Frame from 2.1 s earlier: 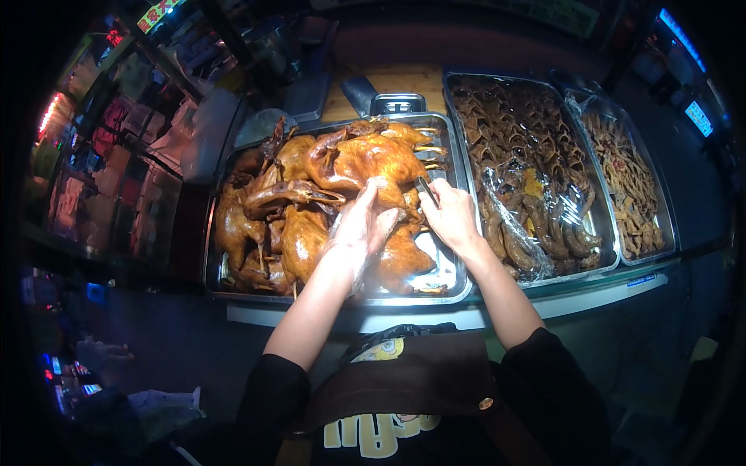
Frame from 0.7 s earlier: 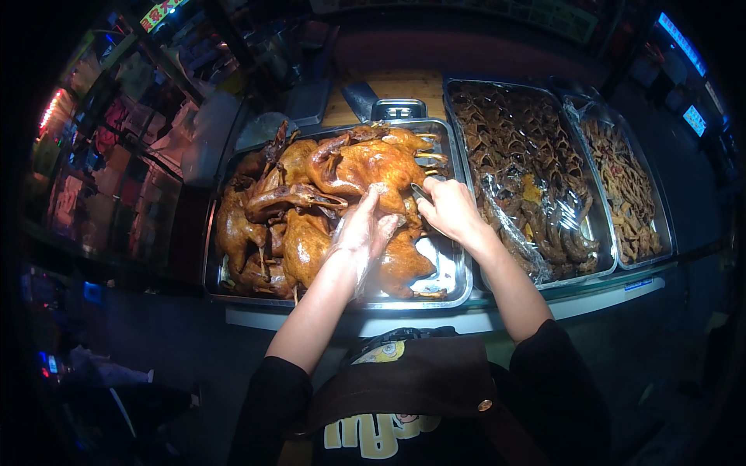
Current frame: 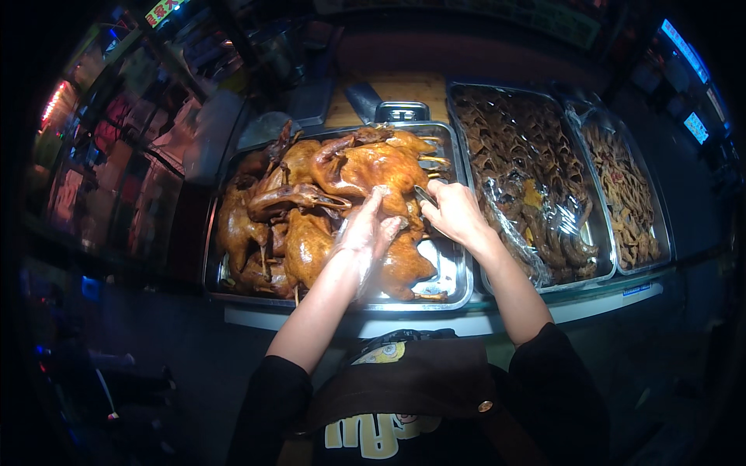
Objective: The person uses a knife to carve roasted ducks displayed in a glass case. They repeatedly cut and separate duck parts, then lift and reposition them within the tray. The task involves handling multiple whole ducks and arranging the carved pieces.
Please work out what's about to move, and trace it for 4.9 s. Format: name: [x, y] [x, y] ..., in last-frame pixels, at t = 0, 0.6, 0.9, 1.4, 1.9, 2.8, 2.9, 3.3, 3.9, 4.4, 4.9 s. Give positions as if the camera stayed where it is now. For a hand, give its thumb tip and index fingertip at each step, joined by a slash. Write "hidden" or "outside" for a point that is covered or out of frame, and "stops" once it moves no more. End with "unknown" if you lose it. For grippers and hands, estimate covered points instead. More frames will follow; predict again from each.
metal tweezers: [424, 196] [428, 213] [404, 219] [319, 318] [259, 342] [291, 271] [285, 271] [275, 257] [279, 251] stops
whole roasted duck: [240, 224] [240, 224] [240, 224] [240, 224] [240, 224] [240, 224] [240, 219] [260, 214] [267, 219] stops
left hand: [377, 187]/[389, 188] [390, 222]/[375, 204] [385, 240]/[377, 209] [318, 331]/[310, 322] [255, 356]/[244, 353] [237, 258]/[231, 243] [228, 255]/[220, 241] [228, 232]/[234, 219] [231, 222]/[250, 222] stops
right hand: [426, 203]/[433, 198] [429, 221]/[433, 211] [418, 227]/[415, 211] [327, 328]/[322, 315] [269, 348]/[274, 338] [297, 282]/[296, 269] [292, 279]/[290, 267] [276, 268]/[287, 261] [277, 261]/[288, 259] [279, 259]/[287, 249] [277, 260]/[286, 261]

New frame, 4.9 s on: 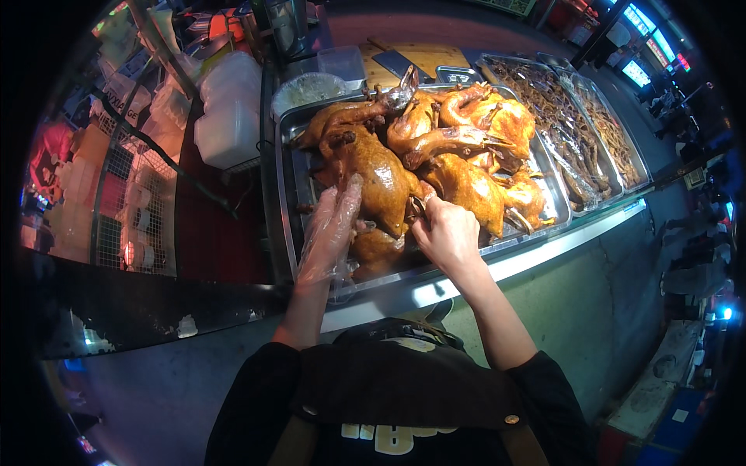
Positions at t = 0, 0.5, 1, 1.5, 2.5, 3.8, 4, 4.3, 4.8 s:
right hand: [418, 219]/[431, 216] [417, 217]/[430, 216] [420, 223]/[432, 224] [419, 221]/[436, 222] [419, 219]/[434, 223] [420, 219]/[432, 233] [420, 221]/[433, 234] [417, 219]/[433, 230] [418, 220]/[433, 228]

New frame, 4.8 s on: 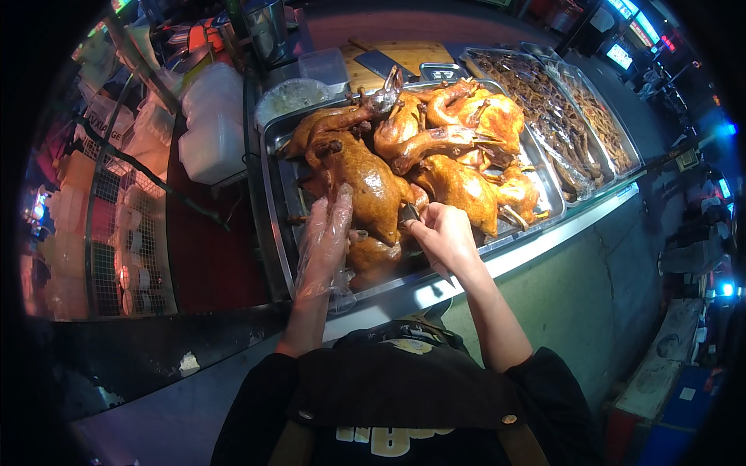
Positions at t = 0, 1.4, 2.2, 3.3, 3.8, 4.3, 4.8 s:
metal tweezers: [410, 214] [419, 239] [457, 236] [410, 258] [360, 248] stops
left hand: [344, 192]/[346, 197] [325, 189]/[341, 192] [323, 204]/[335, 197] [323, 229]/[327, 217] [327, 235]/[330, 217] [334, 235]/[335, 212] [337, 238]/[338, 215]
right hand: [410, 225]/[427, 232] [420, 249]/[439, 254] [454, 245]/[466, 253] [412, 269]/[428, 269] [357, 261]/[377, 257] stops

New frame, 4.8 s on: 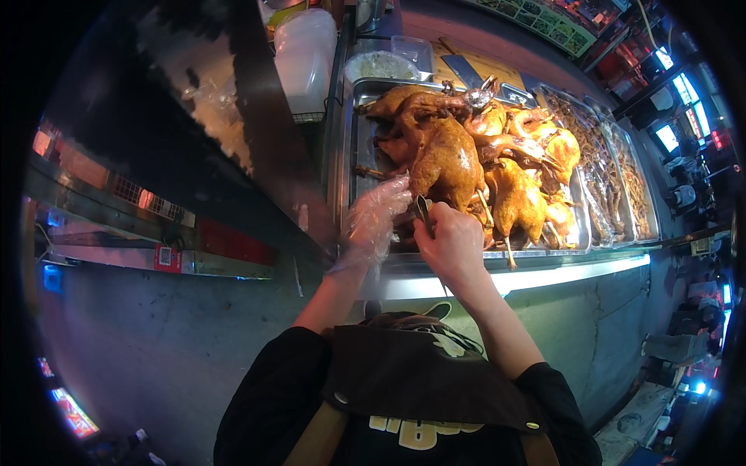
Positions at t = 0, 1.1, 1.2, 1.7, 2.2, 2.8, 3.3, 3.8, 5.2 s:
metal tweezers: [423, 212] [441, 218] [443, 218] [446, 217] [424, 226] stops
left hand: [401, 199]/[405, 181] [407, 202]/[408, 194] [409, 205]/[406, 201] [403, 208]/[400, 203] [403, 215]/[406, 208] [395, 223]/[402, 219] [403, 193]/[399, 174] [424, 170]/[424, 172] [426, 166]/[433, 181]
right hand: [416, 222]/[433, 225] [436, 226]/[451, 233] [438, 226]/[454, 233] [439, 226]/[455, 232] [418, 237]/[435, 237] [417, 238]/[432, 238] [420, 245]/[434, 243] [420, 244]/[435, 247] [420, 230]/[429, 245]

